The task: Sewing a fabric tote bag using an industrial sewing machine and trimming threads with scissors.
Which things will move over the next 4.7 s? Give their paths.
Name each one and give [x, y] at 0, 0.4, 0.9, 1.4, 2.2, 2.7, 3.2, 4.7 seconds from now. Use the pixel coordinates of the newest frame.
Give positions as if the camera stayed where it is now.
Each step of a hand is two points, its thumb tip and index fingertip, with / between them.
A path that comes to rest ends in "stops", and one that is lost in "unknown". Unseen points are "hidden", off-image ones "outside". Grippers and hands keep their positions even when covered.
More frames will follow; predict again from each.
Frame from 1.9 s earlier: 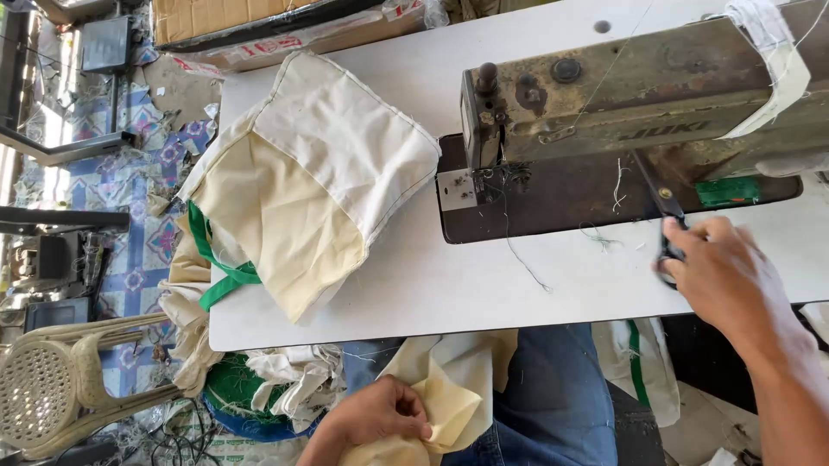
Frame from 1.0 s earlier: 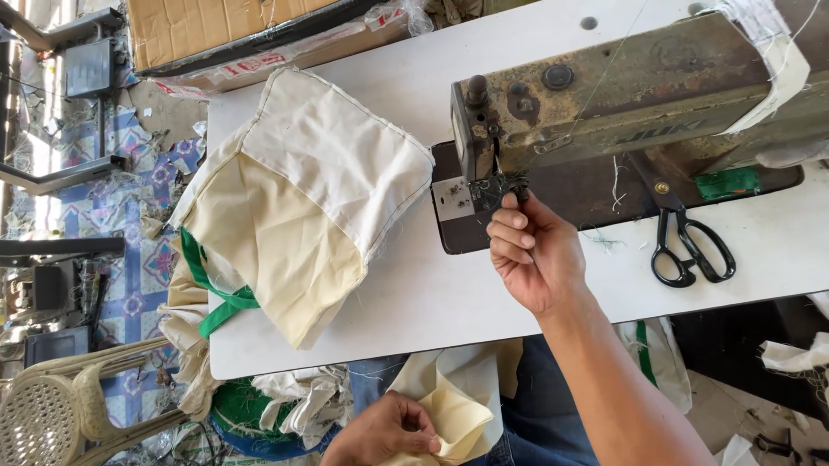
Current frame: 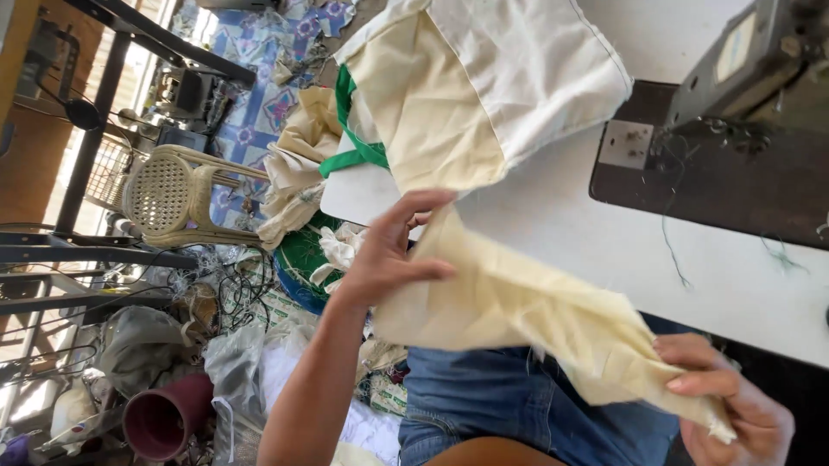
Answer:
cream and white tote bag with green handles: [473, 80] [473, 80] [473, 80] [470, 73] [456, 160] [393, 159] stops
long cream fabric strip: [544, 311] [629, 332] [547, 352] [577, 304] [529, 350] [591, 374] [516, 261] [580, 210]
left hand: [449, 272]/[449, 201] [449, 267]/[456, 254] [528, 318]/[541, 282] [394, 182]/[402, 170] [563, 97]/[549, 33] [604, 338]/[620, 320] [498, 103]/[519, 88] [642, 247]/[667, 174]
right hand: [693, 407]/[673, 390] outside [614, 365]/[610, 341] [574, 234]/[575, 228] [582, 300]/[582, 287] [607, 346]/[596, 334] [566, 324]/[562, 345] [694, 161]/[704, 167]

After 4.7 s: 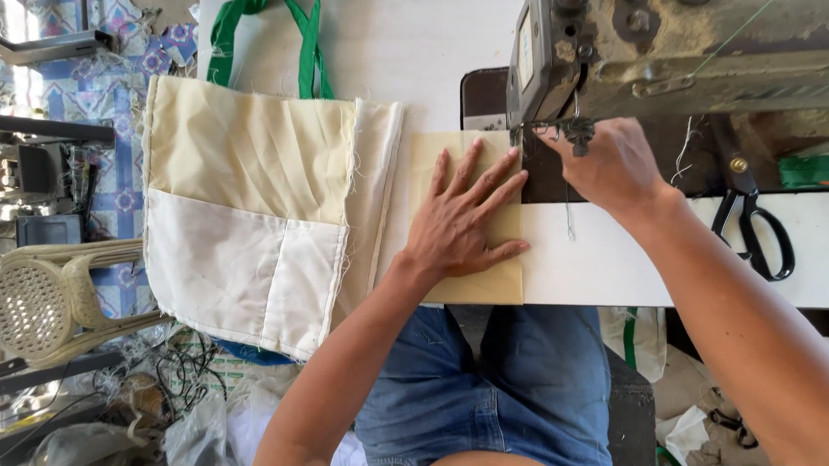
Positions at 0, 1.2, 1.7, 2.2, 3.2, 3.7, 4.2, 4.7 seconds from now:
cream and white tote bag with green handles: [259, 217] [233, 218] [207, 265] [9, 384] [392, 261] [403, 267] [397, 267] [394, 283]
long cream fabric strip: [466, 220] [474, 224] [474, 224] [474, 224] [474, 224] [474, 224] [529, 262] [519, 275]
left hand: [529, 249]/[529, 171] [168, 85]/[172, 76] outside [44, 169]/[14, 131] [499, 141]/[495, 135] [513, 149]/[500, 146] [508, 152]/[483, 143] [496, 171]/[488, 144]
right hand: [554, 143]/[566, 145] [297, 309]/[327, 326] [292, 334]/[304, 327] [294, 463]/[315, 463] [501, 371]/[480, 362] [514, 371]/[513, 388] [501, 331]/[514, 343] [492, 344]/[515, 331]

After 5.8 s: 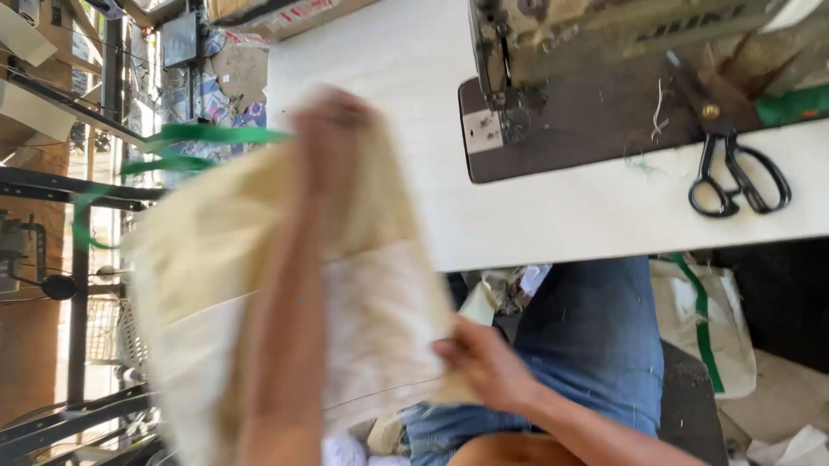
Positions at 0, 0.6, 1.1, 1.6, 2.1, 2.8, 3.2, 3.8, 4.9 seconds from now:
cream and white tote bag with green handles: [285, 278] [404, 253] stops
long cream fabric strip: [456, 382] [484, 336] [473, 310] [480, 321] [483, 330] [489, 335] [490, 326] [491, 328] [480, 335]
left hand: [345, 128]/[356, 120] [489, 152]/[488, 149] [487, 153]/[488, 141] [485, 155]/[489, 146] [488, 150]/[491, 147] [488, 150]/[492, 146] [493, 145]/[494, 141] [494, 140]/[496, 139] [499, 144]/[504, 142]
right hand: [437, 351]/[437, 356] [510, 155]/[514, 129] [487, 167]/[504, 138] [485, 160]/[495, 153] [488, 159]/[497, 156] [497, 160]/[493, 169] [497, 161]/[489, 176] [496, 161]/[495, 171] [504, 163]/[510, 169]

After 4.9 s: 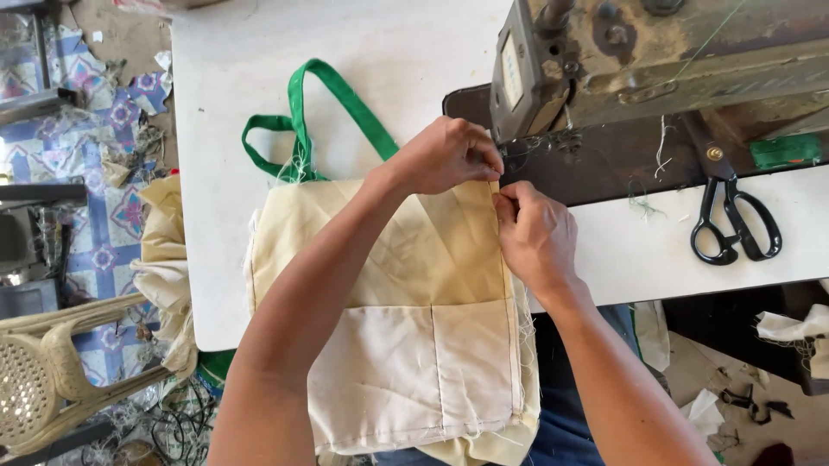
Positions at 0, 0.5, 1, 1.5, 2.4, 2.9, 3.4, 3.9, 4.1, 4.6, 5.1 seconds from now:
long cream fabric strip: [510, 440] [516, 437] [524, 429] [528, 424] [526, 429] [528, 430] [535, 414] [535, 405] [535, 408] [533, 409] [528, 416]
left hand: [497, 178]/[503, 176] [497, 182]/[507, 180] [505, 175]/[503, 174] [505, 174]/[503, 173] [502, 175]/[503, 173] [503, 175]/[505, 173] [496, 173]/[492, 175] [496, 174]/[489, 174] [494, 176]/[490, 176] [494, 158]/[486, 166] [490, 155]/[490, 167]
right hand: [501, 199]/[505, 204] [502, 199]/[505, 202] [502, 209]/[507, 206] [506, 213]/[509, 214] [507, 236]/[509, 233] [510, 239]/[508, 224] [508, 241]/[505, 219] [503, 243]/[502, 215] [503, 242]/[505, 211] [509, 240]/[507, 209] [512, 238]/[511, 213]

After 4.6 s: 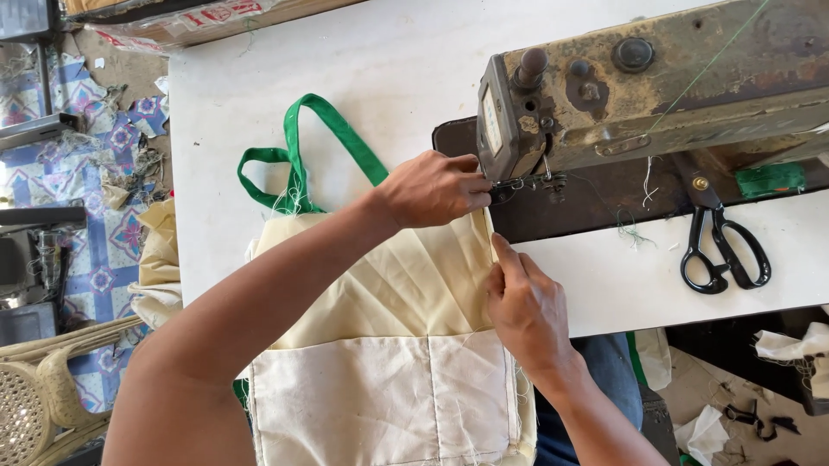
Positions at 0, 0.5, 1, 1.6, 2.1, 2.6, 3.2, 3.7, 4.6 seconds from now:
cream and white tote bag with green handles: [383, 334] [384, 336] [385, 335] [383, 337] [380, 333] [384, 338] [384, 324] [386, 319] [396, 312]
long cream fabric strip: [526, 443] [520, 451] [523, 452] outside outside outside outside [507, 460] hidden
left hand: [482, 189]/[474, 197] [477, 187]/[478, 197] [483, 203]/[480, 203] [483, 208]/[480, 202] [489, 207]/[483, 202] [457, 202]/[479, 201] [468, 227]/[486, 205] [469, 222]/[488, 196] [487, 260]/[505, 209]
right hand: [499, 269]/[496, 238] [502, 266]/[501, 242] [499, 270]/[494, 246] [496, 273]/[494, 246] [499, 278]/[490, 251] [502, 280]/[492, 254] [487, 273]/[494, 250] [488, 265]/[496, 237] [498, 274]/[506, 253]

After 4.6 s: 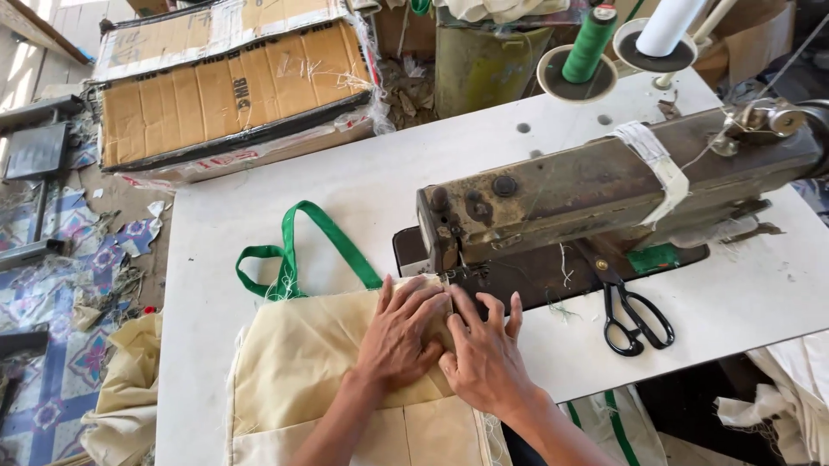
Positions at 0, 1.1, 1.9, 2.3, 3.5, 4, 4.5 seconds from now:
left hand: [439, 339]/[449, 295] [440, 332]/[451, 302] [437, 330]/[450, 300] [437, 331]/[449, 300] [437, 323]/[450, 302] [434, 316]/[448, 294] [439, 321]/[451, 298]
right hand: [450, 352]/[456, 333] [462, 304]/[459, 272] [459, 312]/[450, 278] [456, 310]/[447, 278] unknown

